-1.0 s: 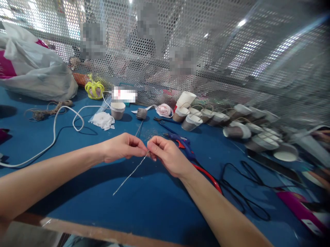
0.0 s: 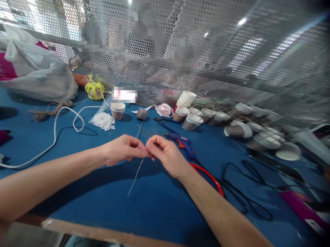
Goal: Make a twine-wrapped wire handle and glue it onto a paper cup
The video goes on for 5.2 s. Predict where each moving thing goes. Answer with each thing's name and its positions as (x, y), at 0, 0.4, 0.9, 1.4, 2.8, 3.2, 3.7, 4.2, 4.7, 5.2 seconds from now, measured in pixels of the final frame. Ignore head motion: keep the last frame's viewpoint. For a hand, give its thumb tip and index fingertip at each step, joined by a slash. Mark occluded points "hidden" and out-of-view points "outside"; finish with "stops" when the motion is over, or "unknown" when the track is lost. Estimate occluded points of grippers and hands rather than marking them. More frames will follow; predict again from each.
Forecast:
thin twisted metal wire: (138, 171) (137, 172) (136, 173) (137, 177) (140, 170) (136, 169) (136, 170) (135, 170) (133, 166) (135, 169)

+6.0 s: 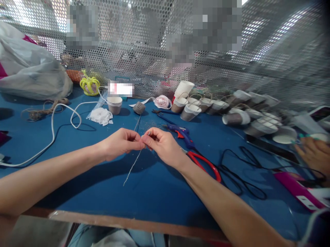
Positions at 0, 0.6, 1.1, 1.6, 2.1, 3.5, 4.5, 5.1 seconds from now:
thin twisted metal wire: (136, 161) (133, 154) (133, 156) (137, 156) (134, 157) (129, 147) stops
left hand: (148, 145)/(139, 149) (144, 145)/(142, 146) (144, 147)/(141, 147) (147, 145)/(140, 147) (146, 142)/(139, 145) (138, 133)/(134, 137) (139, 136)/(135, 136) (139, 136)/(136, 138)
right hand: (139, 137)/(145, 141) (143, 133)/(147, 139) (141, 135)/(148, 142) (142, 134)/(148, 141) (139, 132)/(148, 141) (136, 124)/(140, 130) (135, 123)/(142, 131) (134, 125)/(139, 131)

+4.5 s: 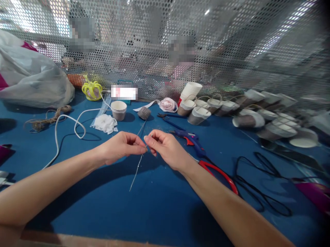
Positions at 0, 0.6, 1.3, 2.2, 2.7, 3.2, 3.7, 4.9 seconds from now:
thin twisted metal wire: (139, 165) (137, 165) (138, 164) (137, 160) (137, 161) (136, 161) (133, 158) (139, 162)

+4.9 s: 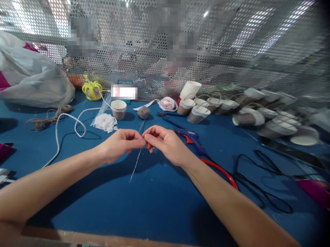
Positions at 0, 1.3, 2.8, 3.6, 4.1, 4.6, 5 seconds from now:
thin twisted metal wire: (138, 158) (134, 153) (136, 158) (136, 157) (136, 154) (138, 157) (139, 158)
right hand: (145, 134)/(145, 138) (147, 134)/(148, 143) (145, 137)/(149, 141) (143, 139)/(148, 142) (147, 135)/(151, 140) (145, 137)/(148, 139) (145, 134)/(151, 141)

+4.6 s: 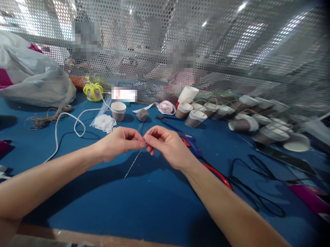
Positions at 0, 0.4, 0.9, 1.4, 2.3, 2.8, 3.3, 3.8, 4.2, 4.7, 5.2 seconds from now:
thin twisted metal wire: (137, 157) (137, 158) (138, 160) (140, 161) (142, 164) (142, 158) (144, 176) (142, 175) (139, 170) stops
left hand: (146, 145)/(141, 147) (146, 146)/(143, 148) (146, 148)/(141, 150) (146, 146)/(144, 149) (149, 149)/(142, 151) (147, 148)/(142, 149) (150, 161)/(144, 160) (150, 159)/(143, 162) (149, 159)/(142, 161) (145, 157)/(141, 161) (149, 159)/(142, 161)
right hand: (143, 137)/(146, 140) (144, 135)/(149, 141) (142, 137)/(151, 145) (144, 136)/(148, 143) (143, 137)/(148, 143) (142, 135)/(151, 143) (142, 149)/(149, 154) (140, 148)/(140, 146) (141, 150)/(147, 155) (143, 149)/(150, 155) (146, 145)/(147, 151)

